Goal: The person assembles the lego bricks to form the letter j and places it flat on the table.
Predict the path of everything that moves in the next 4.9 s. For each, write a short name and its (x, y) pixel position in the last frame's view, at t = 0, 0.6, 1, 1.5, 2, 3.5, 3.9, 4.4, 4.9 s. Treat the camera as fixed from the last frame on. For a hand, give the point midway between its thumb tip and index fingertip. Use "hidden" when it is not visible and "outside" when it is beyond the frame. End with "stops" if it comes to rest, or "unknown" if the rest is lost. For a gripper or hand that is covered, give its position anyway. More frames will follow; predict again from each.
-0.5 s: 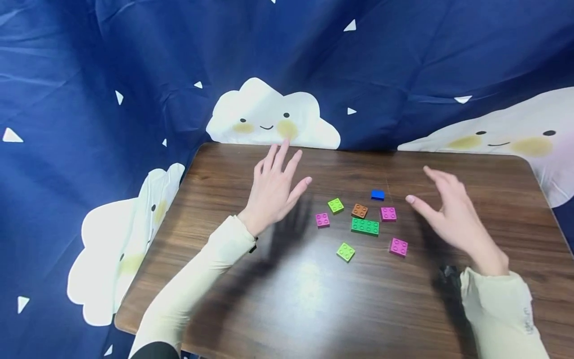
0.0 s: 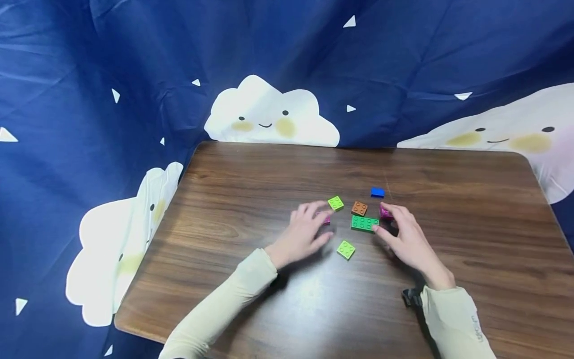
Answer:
lime green square brick: (346, 249) (346, 249) (346, 249) (346, 250) (346, 249) (348, 233) stops
long green brick: (365, 223) (365, 223) (365, 223) (362, 226) (363, 231) (364, 237) stops
left hand: (340, 223) (354, 248) (356, 248) (356, 251) (355, 251) (358, 235) stops
right hand: (384, 215) (371, 226) (371, 225) (371, 224) (369, 230) (367, 237) stops

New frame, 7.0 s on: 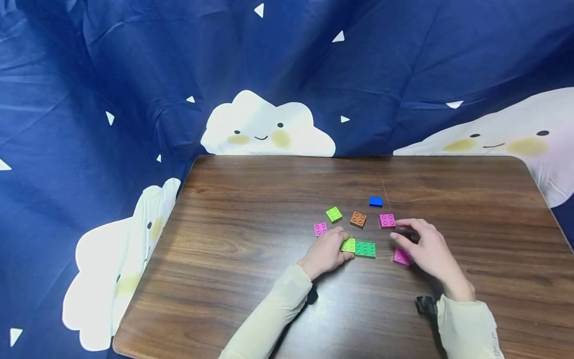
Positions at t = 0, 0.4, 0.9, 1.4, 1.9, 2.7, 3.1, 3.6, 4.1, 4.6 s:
pink square brick: (402, 257) (402, 257) (402, 255) (401, 256) (401, 256) (404, 257) (405, 254) (409, 251) (404, 248) (387, 249)
right hand: (400, 228) (412, 240) (406, 252) (405, 258) (405, 260) (406, 261) (408, 258) (412, 252) (408, 248) (390, 248)

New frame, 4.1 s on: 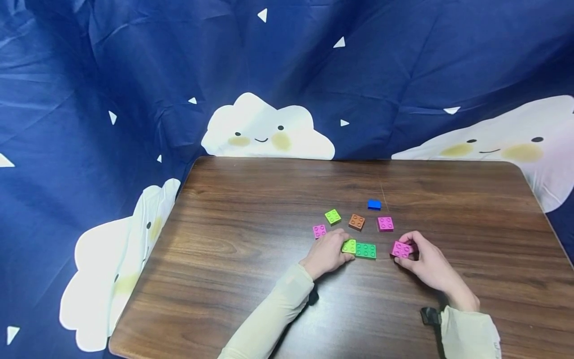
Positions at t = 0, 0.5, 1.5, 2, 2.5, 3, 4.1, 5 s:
pink square brick: (402, 250) (385, 251) (379, 249) stops
right hand: (406, 250) (389, 250) (382, 251) (381, 250) (382, 251) (382, 252) (376, 248) (376, 246)

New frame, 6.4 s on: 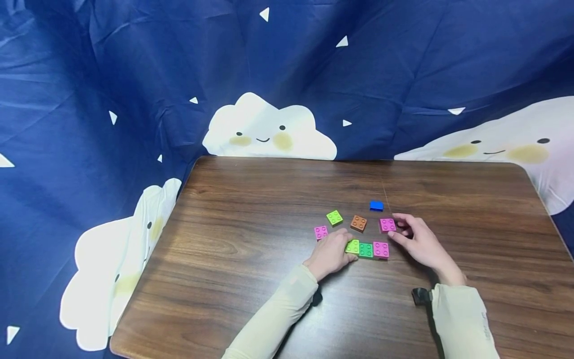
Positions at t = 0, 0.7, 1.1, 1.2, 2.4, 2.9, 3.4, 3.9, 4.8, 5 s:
pink square brick: (387, 224) (388, 225) (390, 229) (391, 230) (394, 231) stops

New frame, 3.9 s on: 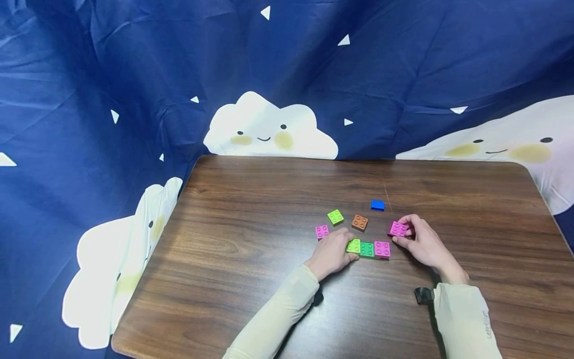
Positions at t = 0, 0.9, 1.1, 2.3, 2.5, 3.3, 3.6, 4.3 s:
pink square brick: (398, 229) (398, 232) (397, 233) (391, 236) (390, 238) (386, 244) stops
right hand: (404, 231) (404, 233) (403, 233) (397, 237) (396, 239) (391, 245) stops

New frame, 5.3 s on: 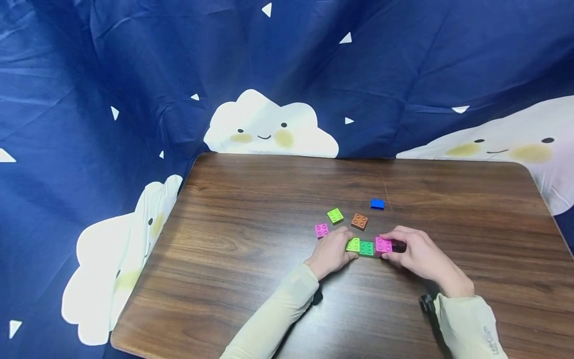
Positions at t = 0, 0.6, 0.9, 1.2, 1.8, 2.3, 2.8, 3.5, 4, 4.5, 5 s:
left hand: (362, 248) (363, 248) (363, 248) (363, 248) (363, 249) (363, 249) (362, 249) (362, 247) (361, 247) (351, 237) (329, 231)

